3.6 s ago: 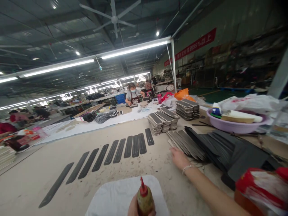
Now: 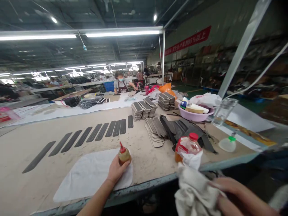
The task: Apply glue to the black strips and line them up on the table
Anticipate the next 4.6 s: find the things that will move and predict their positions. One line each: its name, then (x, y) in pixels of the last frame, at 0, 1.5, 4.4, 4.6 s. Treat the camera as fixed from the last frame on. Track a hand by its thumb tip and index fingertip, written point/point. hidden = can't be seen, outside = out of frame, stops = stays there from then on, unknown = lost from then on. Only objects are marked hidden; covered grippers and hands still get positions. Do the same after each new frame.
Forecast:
small glue squeeze bottle: (124, 158) (125, 158) hidden (127, 209)
red pointed nozzle cap: (122, 148) (124, 149) (124, 212) (142, 200)

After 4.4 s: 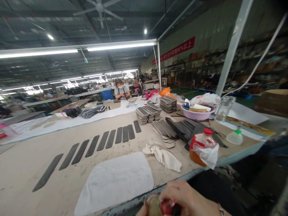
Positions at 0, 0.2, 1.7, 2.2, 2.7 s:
small glue squeeze bottle: hidden (160, 211) (138, 167) stops
red pointed nozzle cap: (167, 207) (189, 187) hidden (163, 149) (162, 147)
right hand: outside/(164, 209) (183, 192)/(180, 186) (161, 152)/(165, 153) (162, 151)/(166, 152) (162, 152)/(166, 148)

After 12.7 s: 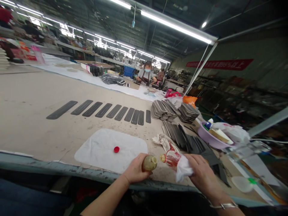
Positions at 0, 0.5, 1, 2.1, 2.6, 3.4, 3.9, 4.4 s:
large glue bottle wrapped in a red and white plastic bag: (182, 164) (182, 162) (182, 159) (185, 154) (185, 152) stops
right hand: (192, 168)/(183, 157) (191, 163)/(181, 154) (190, 161)/(181, 152) (193, 157)/(184, 149) (194, 156)/(185, 148) (194, 154)/(185, 147) stops

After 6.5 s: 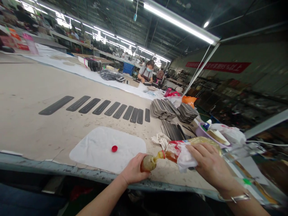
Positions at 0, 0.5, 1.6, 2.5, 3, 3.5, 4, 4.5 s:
large glue bottle wrapped in a red and white plastic bag: (188, 154) (188, 154) (187, 155) (186, 158) (186, 158) (184, 159) (183, 161) (182, 161)
right hand: (196, 156)/(187, 148) (195, 157)/(188, 149) (193, 157)/(186, 150) (192, 158)/(186, 151) (192, 159)/(186, 151) (191, 160)/(185, 153) (190, 162)/(183, 154) (190, 162)/(183, 153)

